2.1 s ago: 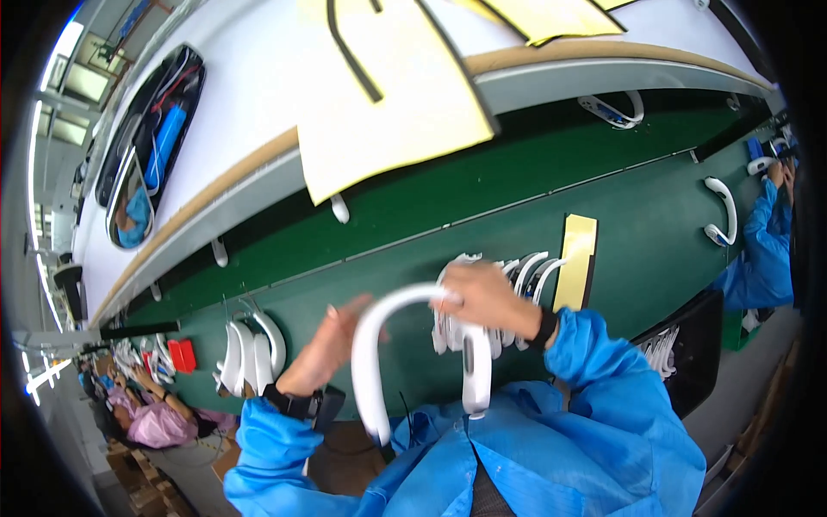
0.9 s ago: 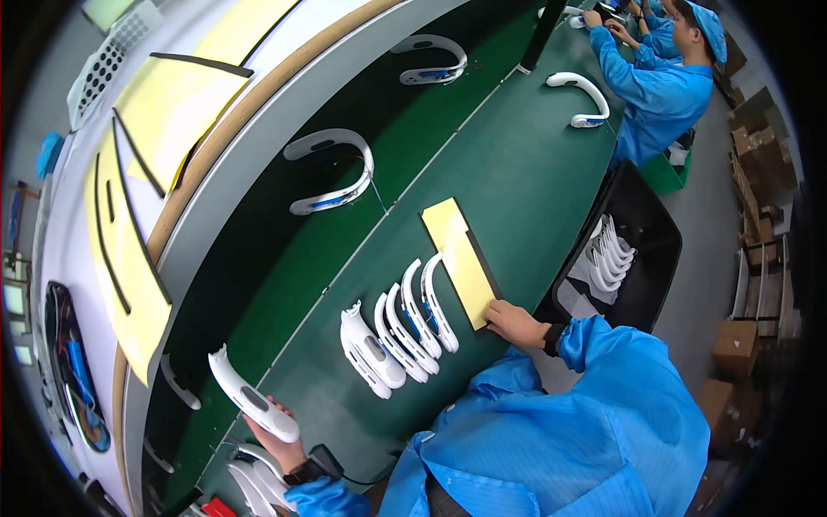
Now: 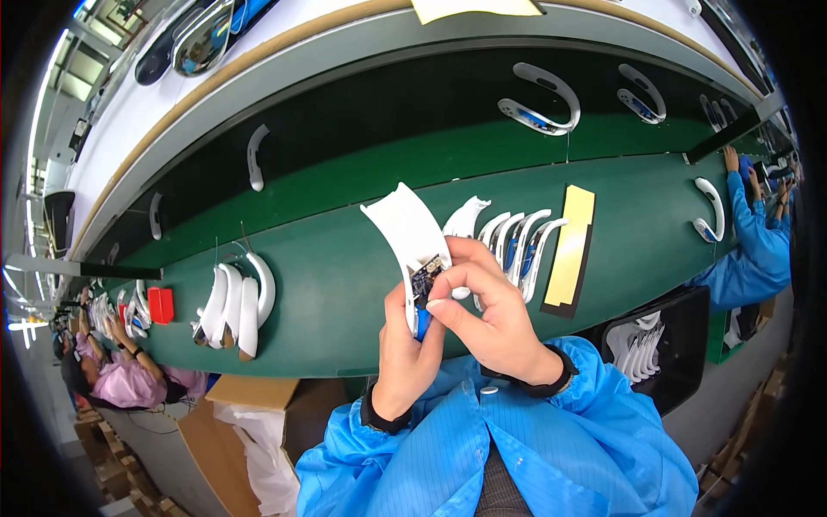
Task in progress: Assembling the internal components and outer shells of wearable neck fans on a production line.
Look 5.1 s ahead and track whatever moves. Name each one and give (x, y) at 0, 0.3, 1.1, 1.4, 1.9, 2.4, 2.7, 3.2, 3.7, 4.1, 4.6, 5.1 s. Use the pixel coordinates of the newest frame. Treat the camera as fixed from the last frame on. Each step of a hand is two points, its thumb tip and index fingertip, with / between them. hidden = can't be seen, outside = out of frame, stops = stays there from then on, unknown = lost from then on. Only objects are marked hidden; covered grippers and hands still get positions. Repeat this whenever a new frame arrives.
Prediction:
white fan shell with circuit board: (416, 252) (391, 269) (370, 251) (388, 287) (409, 302) (459, 337) (481, 346) (490, 291) (514, 173) (522, 111) stops
white fan arm with neckband: (265, 284) (265, 284) (265, 284) (265, 284) (300, 274) (338, 337) (365, 355) (394, 261) (476, 147) (527, 77) stops
white fan shell with circuit board: (256, 158) (256, 158) (256, 158) (256, 158) (256, 158) (256, 158) (256, 158) (256, 158) (284, 190) (310, 218) (344, 254) (403, 278)
left hand: (438, 310)/(413, 276) (428, 321)/(401, 286) (409, 309)/(390, 277) (354, 291)/(336, 264) (310, 293)/(281, 260) (350, 294)/(362, 265) (377, 317)/(387, 283) (390, 230)/(405, 234) (334, 142)/(324, 133) (339, 165)/(333, 152) (323, 262)/(343, 248) (399, 292)/(394, 276)
right hand: (437, 310)/(437, 299) (417, 320)/(420, 310) (398, 300)/(404, 245) (409, 282)/(414, 239) (408, 296)/(403, 263) (402, 296)/(409, 248) (417, 307)/(421, 274) (448, 257)/(463, 244) (511, 137)/(517, 148) (583, 245)/(584, 250) (585, 234)/(586, 230) (549, 236)/(553, 225)

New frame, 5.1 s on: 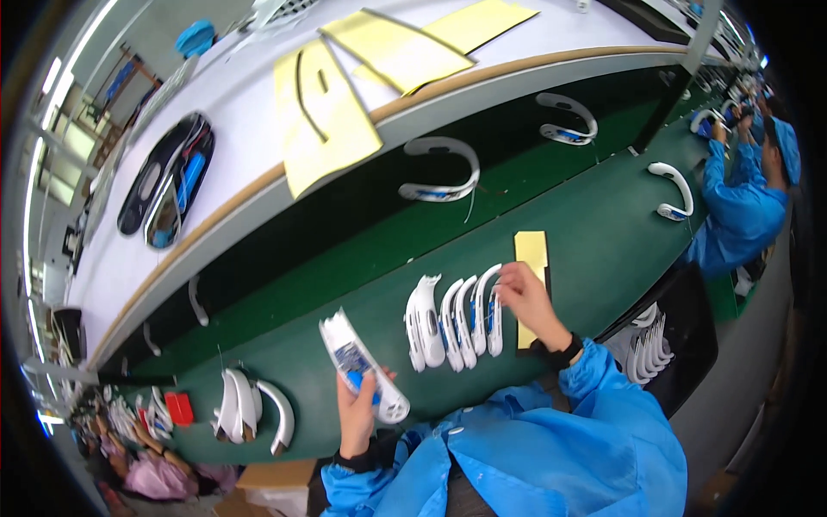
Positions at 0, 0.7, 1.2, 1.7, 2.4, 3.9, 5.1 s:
white fan shell with circuit board: (360, 367) (318, 391) (316, 390) (321, 377) (356, 403) (390, 349) (385, 218)
white fan arm with neckband: (282, 414) (282, 414) (282, 414) (282, 414) (294, 399) (302, 351) (404, 168)
white fan shell with circuit board: (195, 300) (195, 300) (195, 300) (195, 300) (195, 300) (195, 300) (298, 322)
left hand: (368, 375)/(364, 362) (387, 397)/(365, 372) (387, 397)/(366, 375) (384, 392)/(364, 368) (322, 404)/(284, 392) (316, 338)/(330, 331) (285, 335)/(304, 322)
right hand: (496, 292)/(498, 281) (374, 406)/(372, 398) (372, 405)/(373, 397) (373, 396)/(363, 366) (387, 377)/(376, 355) (382, 318)/(396, 306) (548, 272)/(548, 269)

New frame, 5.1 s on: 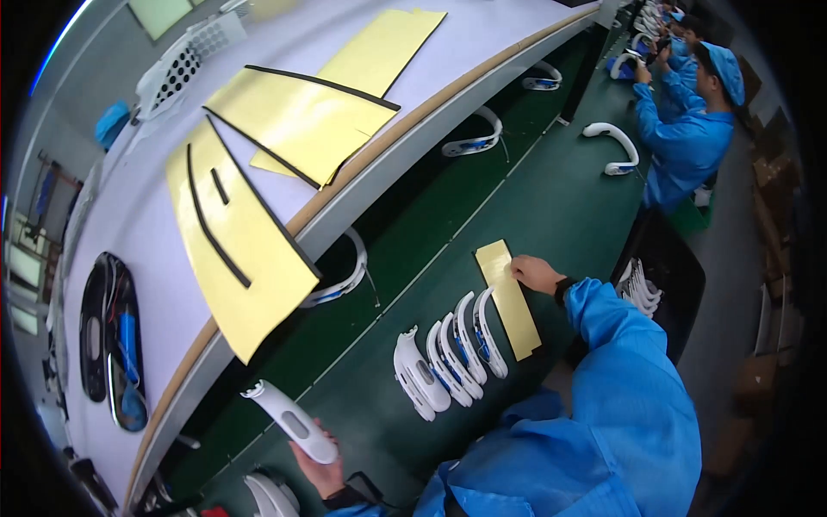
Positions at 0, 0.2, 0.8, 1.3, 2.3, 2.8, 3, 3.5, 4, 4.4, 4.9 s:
white fan shell with circuit board: (292, 421) (354, 455) (392, 493) outside outside outside outside outside (438, 492) (452, 479) (351, 375)
white fan arm with neckband: hidden hidden (274, 505) (274, 505) (274, 505) (274, 505) (274, 505) (273, 482) (361, 510) (377, 516) (292, 311)
left hand: (285, 438)/(297, 417) (350, 463)/(345, 431) (439, 447)/(409, 434) (437, 471)/(404, 457) (429, 470)/(394, 460) (396, 472)/(375, 454) (359, 462)/(336, 447) (287, 480)/(251, 472) (350, 492)/(330, 457) (379, 498)/(358, 462) (268, 455)/(273, 445)
right hand: (516, 277)/(514, 273) (516, 272)/(519, 269) (462, 444)/(459, 437) (427, 493)/(424, 487) (410, 486)/(396, 473) (383, 482)/(358, 437) (386, 453)/(360, 422) (391, 461)/(377, 441) (393, 446)/(374, 409) (414, 443)/(405, 425) (363, 301)/(375, 294)

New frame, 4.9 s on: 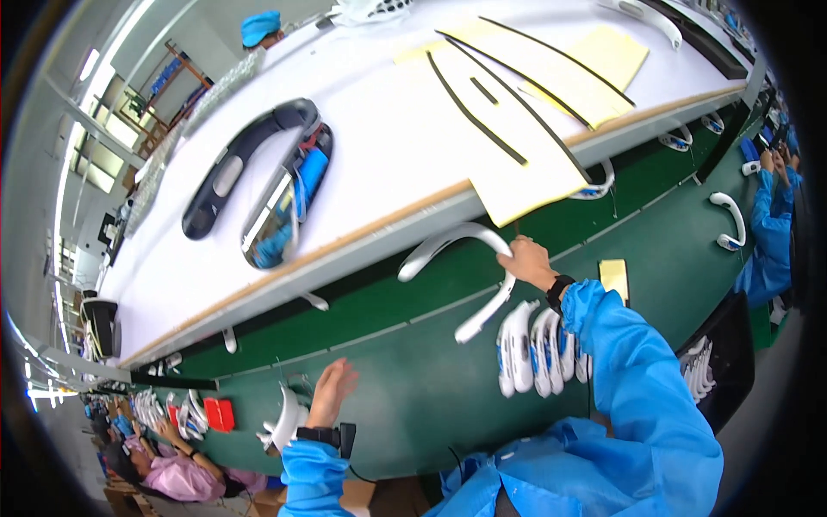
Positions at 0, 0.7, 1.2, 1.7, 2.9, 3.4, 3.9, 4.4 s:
white fan shell with circuit board: (488, 310) (497, 275) (502, 249) stops
white fan arm with neckband: (446, 238) (481, 214) (507, 196) stops
white fan shell with circuit board: (314, 301) hidden hidden hidden (461, 435) (438, 430) (448, 439) (425, 408)
left hand: (339, 365)/(345, 359) (332, 282)/(334, 284) (330, 341)/(345, 333) (429, 369)/(438, 367) (478, 439)/(474, 420) (481, 439)/(457, 418) (485, 448)/(459, 428) (442, 424)/(428, 409)
right hand: (503, 260)/(514, 259) (616, 284)/(616, 287) (621, 303)/(621, 298) (622, 301)/(625, 305) (524, 443)/(524, 433) (471, 450)/(471, 442) (476, 459)/(476, 453) (432, 422)/(429, 380)

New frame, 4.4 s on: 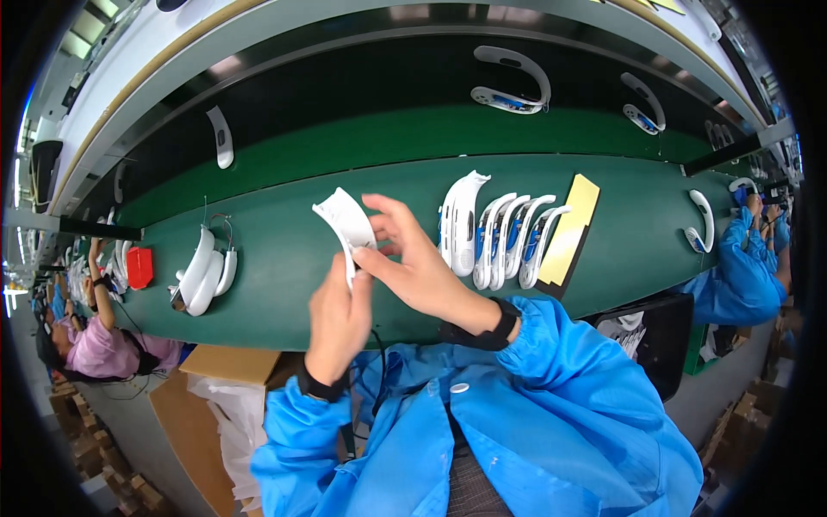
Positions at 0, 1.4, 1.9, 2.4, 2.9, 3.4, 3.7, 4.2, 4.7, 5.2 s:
white fan shell with circuit board: (351, 233) (435, 329) (473, 347) (452, 331) (423, 123) (456, 105) (477, 93) stops
white fan arm with neckband: (207, 282) (295, 301) (334, 357) (327, 342) (475, 88) (501, 70) (519, 59) stops
white fan shell with circuit board: (221, 137) (221, 137) (221, 137) (221, 137) (221, 137) (311, 123) (356, 120) (462, 237) (448, 262) (415, 269)
left hand: (366, 275)/(354, 254) (294, 263)/(281, 210) (367, 299)/(378, 288) (363, 307)/(367, 296) (285, 160)/(272, 156) (302, 146)/(289, 121) (312, 172)/(314, 149) (366, 254)/(387, 251) (424, 296)/(407, 264) (425, 318)/(406, 280)
right hand: (356, 262)/(363, 209) (385, 300)/(383, 245) (393, 294)/(389, 244) (387, 296)/(389, 278) (476, 122)/(489, 133) (573, 205)/(573, 210) (554, 292)/(556, 288) (559, 283)/(563, 282) (439, 294)/(444, 284) (422, 322)/(425, 310)

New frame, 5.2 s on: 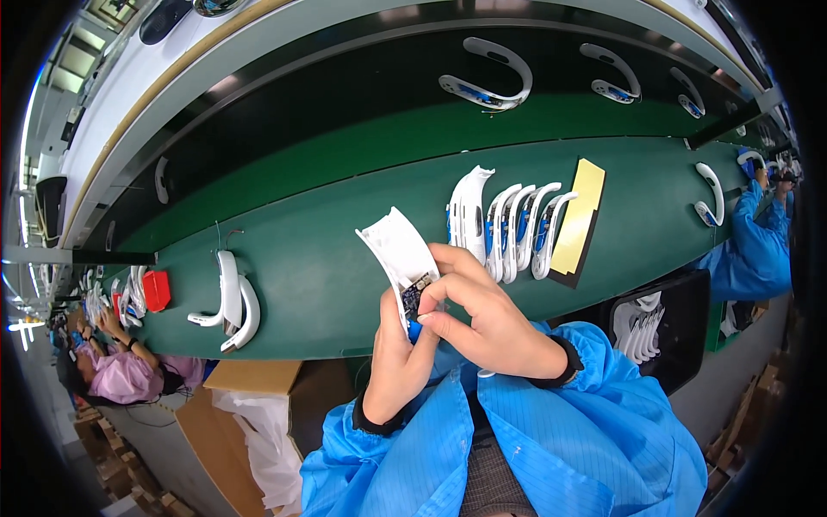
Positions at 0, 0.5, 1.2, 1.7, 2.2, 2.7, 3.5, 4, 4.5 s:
white fan shell with circuit board: (406, 268) (397, 266) (377, 272) (410, 291) (432, 311) (462, 317) (448, 322) (383, 149) (385, 122)
white fan arm with neckband: (229, 292) (229, 292) (229, 292) (231, 284) (314, 306) (353, 308) (342, 320) (410, 90) (430, 109)
left hand: (434, 316)/(412, 279) (426, 319)/(404, 281) (366, 271)/(353, 243) (249, 290)/(226, 279) (306, 262)/(309, 236) (354, 274)/(350, 241) (359, 295)/(361, 262) (240, 240)/(243, 237) (233, 170)/(222, 163)
right hand: (429, 319)/(431, 307) (419, 321)/(423, 309) (395, 252)/(398, 215) (423, 275)/(423, 246) (388, 272)/(388, 216) (422, 266)/(424, 228) (419, 274)/(428, 259) (428, 127)/(441, 137) (575, 234)/(568, 243)

